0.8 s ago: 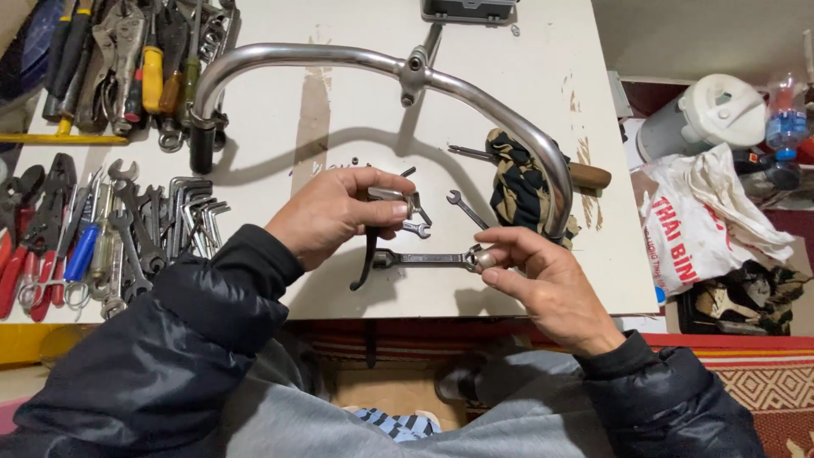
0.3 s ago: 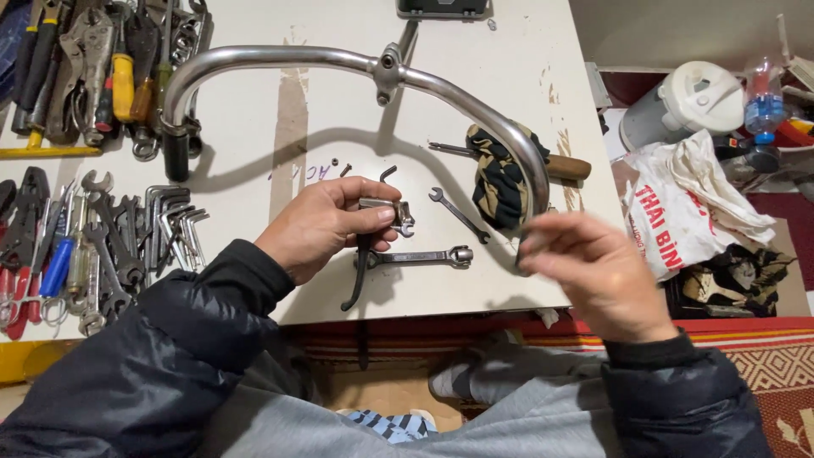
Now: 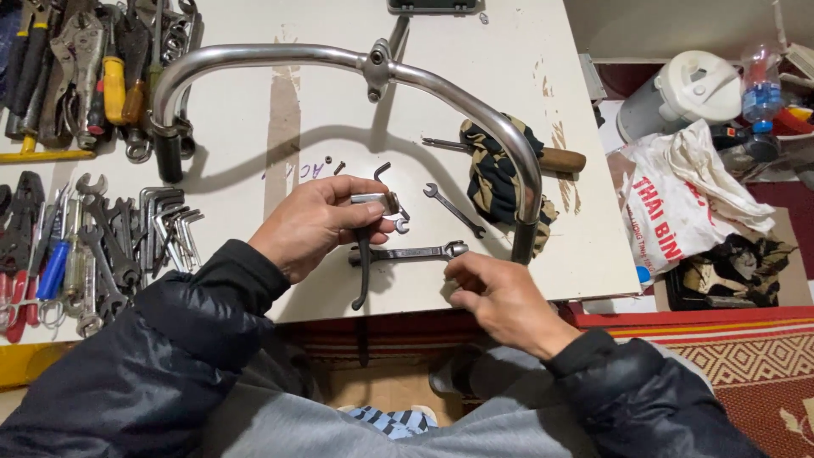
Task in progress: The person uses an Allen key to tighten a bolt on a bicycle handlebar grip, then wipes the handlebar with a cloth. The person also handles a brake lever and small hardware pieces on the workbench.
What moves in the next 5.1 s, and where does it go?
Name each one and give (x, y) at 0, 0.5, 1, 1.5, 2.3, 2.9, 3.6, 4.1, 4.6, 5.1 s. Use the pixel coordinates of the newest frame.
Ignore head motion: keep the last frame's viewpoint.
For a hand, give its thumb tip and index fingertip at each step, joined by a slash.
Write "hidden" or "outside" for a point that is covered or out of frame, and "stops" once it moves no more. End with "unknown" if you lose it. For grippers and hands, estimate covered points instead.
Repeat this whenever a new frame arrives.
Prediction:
brake lever with silver mount and black blade: (365, 237) (360, 237) (360, 239) (360, 240) (359, 229) (367, 225) (399, 240) (395, 237) stops
small metal clamp band: (495, 251) (466, 260) (443, 266) (440, 269) (437, 271) (437, 271) (437, 271) (437, 271) (437, 271) hidden
black and tan camouflage cloth: (499, 174) (499, 174) (499, 174) (499, 174) (486, 168) (647, 90) (426, 197) (413, 184) (447, 165) (422, 186)
left hand: (382, 207)/(385, 192) (377, 208)/(380, 193) (378, 210)/(383, 196) (378, 212)/(383, 198) (375, 201)/(380, 186) (380, 187)/(380, 178) (405, 211)/(414, 209) (395, 200)/(390, 206) (388, 197)/(386, 182) (380, 201)/(385, 186)
right hand: (448, 298)/(440, 273) (433, 286)/(429, 269) (446, 273)/(445, 272) (449, 276)/(447, 272) (508, 202)/(514, 194) (708, 90)/(696, 52) (429, 210)/(432, 178) (427, 197)/(432, 176) (461, 138)/(457, 122) (431, 199)/(437, 170)

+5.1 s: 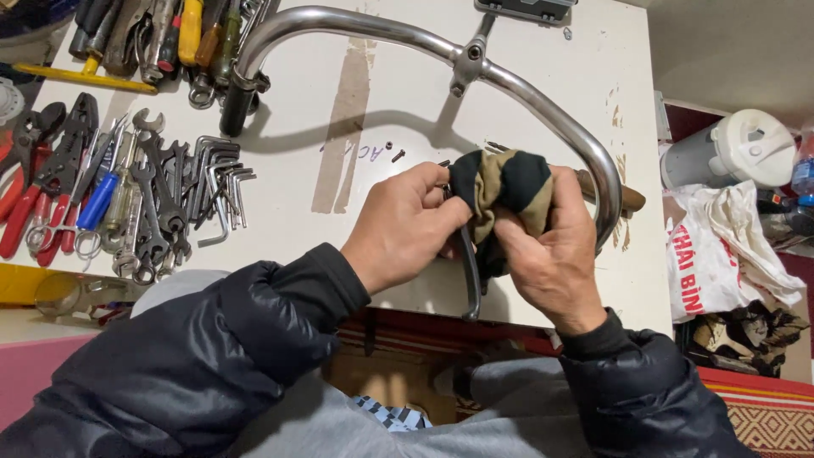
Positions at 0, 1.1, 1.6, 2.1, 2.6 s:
brake lever with silver mount and black blade: (464, 242) (446, 241) (466, 260) (455, 222) (465, 253)
black and tan camouflage cloth: (500, 197) (497, 202) (495, 202) (483, 221) (490, 205)
left hand: (462, 205)/(462, 189) (448, 195)/(446, 179) (477, 215)/(464, 193) (463, 222)/(460, 203) (474, 217)/(461, 208)
right hand: (505, 211)/(521, 184) (507, 192)/(514, 172) (499, 204)/(502, 189) (490, 220)/(476, 204) (503, 208)/(493, 186)

